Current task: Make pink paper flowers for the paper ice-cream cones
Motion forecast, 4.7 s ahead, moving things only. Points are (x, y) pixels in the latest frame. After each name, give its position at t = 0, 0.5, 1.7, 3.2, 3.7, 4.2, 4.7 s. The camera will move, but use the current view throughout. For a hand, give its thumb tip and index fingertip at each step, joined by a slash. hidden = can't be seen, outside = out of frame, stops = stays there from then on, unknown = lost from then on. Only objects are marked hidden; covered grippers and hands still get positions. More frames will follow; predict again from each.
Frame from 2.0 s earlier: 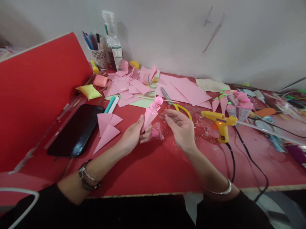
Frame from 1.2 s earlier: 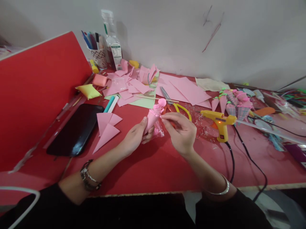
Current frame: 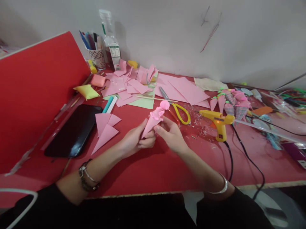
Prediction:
pink paper ice-cream cone with flower top: (155, 118) (153, 119) (137, 110) stops
small clear bag of pink clay: (156, 131) (156, 131) (150, 128) (149, 129) (150, 130) (141, 126) (141, 126)
left hand: (149, 117)/(145, 137) (160, 134)/(160, 144) (148, 119)/(149, 130) stops
right hand: (153, 126)/(154, 122) (152, 128)/(153, 130) (156, 128)/(153, 119) (154, 131)/(152, 130) (154, 130)/(153, 133) (165, 115)/(161, 120) (162, 118)/(159, 116)

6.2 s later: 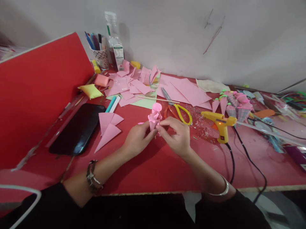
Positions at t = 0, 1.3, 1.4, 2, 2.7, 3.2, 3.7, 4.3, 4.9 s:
pink paper ice-cream cone with flower top: (154, 118) (156, 119) (156, 119) (148, 113) (148, 113) (147, 112) (147, 112) (148, 112) (150, 113)
small clear bag of pink clay: (144, 125) (144, 125) (144, 125) (144, 125) (155, 129) (154, 130) (156, 129) stops
left hand: (156, 129)/(154, 135) (157, 130)/(153, 136) (157, 130)/(154, 135) (154, 123)/(153, 132) (155, 123)/(153, 134) (153, 122)/(151, 132) (153, 122)/(151, 132) stops
right hand: (158, 126)/(159, 132) (159, 125)/(160, 134) (159, 125)/(160, 134) (166, 121)/(163, 126) (160, 130)/(154, 129) (157, 131)/(154, 134) (165, 117)/(163, 119) (167, 116)/(167, 124) (162, 121)/(158, 117)

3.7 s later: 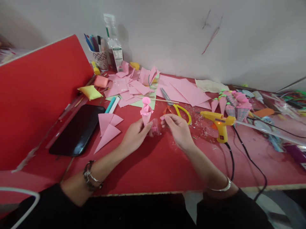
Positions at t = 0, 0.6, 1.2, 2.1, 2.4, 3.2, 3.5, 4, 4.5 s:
pink paper ice-cream cone with flower top: (146, 112) (147, 113) (149, 113) (154, 117) (154, 118) (154, 118) (154, 119) (155, 119) (148, 113)
left hand: (152, 122)/(151, 132) (152, 123)/(151, 133) (153, 124)/(151, 133) (156, 128)/(152, 137) (156, 129)/(152, 137) (155, 129)/(152, 138) (156, 130)/(152, 138) (156, 129)/(152, 138) (154, 124)/(152, 136)
right hand: (164, 117)/(162, 120) (166, 116)/(166, 124) (161, 122)/(157, 117) (159, 124)/(157, 124) (157, 124)/(157, 125) (160, 124)/(156, 121) (159, 124)/(157, 123) (159, 124)/(158, 124) (160, 131)/(156, 132)

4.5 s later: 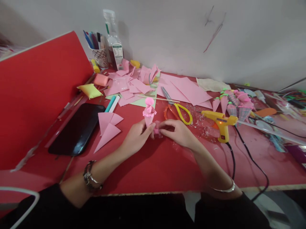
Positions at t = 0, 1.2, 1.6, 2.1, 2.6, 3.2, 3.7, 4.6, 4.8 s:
pink paper ice-cream cone with flower top: (149, 113) (150, 113) (151, 113) (151, 113) (155, 116) (156, 118) (156, 118) (148, 111) (147, 110)
left hand: (155, 124)/(152, 136) (155, 124)/(153, 135) (155, 124)/(153, 136) (155, 124)/(153, 135) (160, 129)/(155, 138) (160, 130)/(156, 140) (161, 130)/(156, 140) (154, 122)/(153, 136) (152, 121)/(152, 134)
right hand: (161, 131)/(157, 132) (164, 120)/(167, 119) (169, 115)/(166, 120) (169, 116)/(169, 110) (164, 122)/(159, 119) (165, 121)/(157, 120) (164, 122)/(160, 121) (167, 127)/(165, 131) (162, 129)/(159, 131)

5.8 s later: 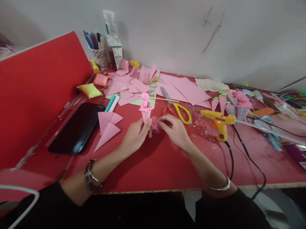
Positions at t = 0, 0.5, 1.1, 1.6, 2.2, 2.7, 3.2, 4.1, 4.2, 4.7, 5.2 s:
pink paper ice-cream cone with flower top: (146, 109) (147, 109) (149, 111) (154, 115) (155, 116) (156, 117) (157, 117) (169, 118) (173, 114) (165, 123) (163, 126)
left hand: (151, 119)/(151, 133) (152, 121)/(151, 134) (154, 122)/(152, 137) (158, 126)/(153, 140) (158, 127)/(153, 141) (159, 129)/(152, 140) (159, 129)/(152, 139) (158, 130)/(155, 119) (158, 128)/(152, 114) (160, 131)/(162, 119) (162, 133)/(165, 128)
right hand: (160, 122)/(158, 123) (163, 117)/(165, 122) (168, 116)/(165, 111) (162, 121)/(159, 120) (161, 121)/(160, 118) (162, 121)/(159, 120) (164, 121)/(160, 120) (158, 124)/(155, 120) (162, 121)/(158, 121) (160, 138)/(161, 138) (160, 144)/(159, 141)

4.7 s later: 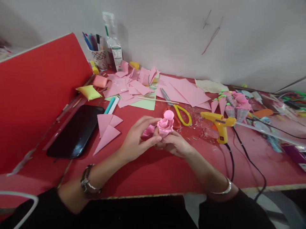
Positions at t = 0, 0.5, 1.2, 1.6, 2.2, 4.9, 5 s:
pink paper ice-cream cone with flower top: (165, 126) (163, 130) (158, 134) (153, 144) (152, 148) (155, 156) (155, 154)
left hand: (161, 135)/(163, 122) (162, 137)/(166, 132) (168, 154)/(165, 135) (169, 158)/(168, 138) (167, 154)/(163, 154) (171, 168)/(164, 169) (169, 165)/(163, 166)
right hand: (160, 142)/(162, 141) (160, 148)/(159, 145) (153, 149)/(155, 147) (148, 153)/(141, 141) (150, 155)/(144, 150) unknown

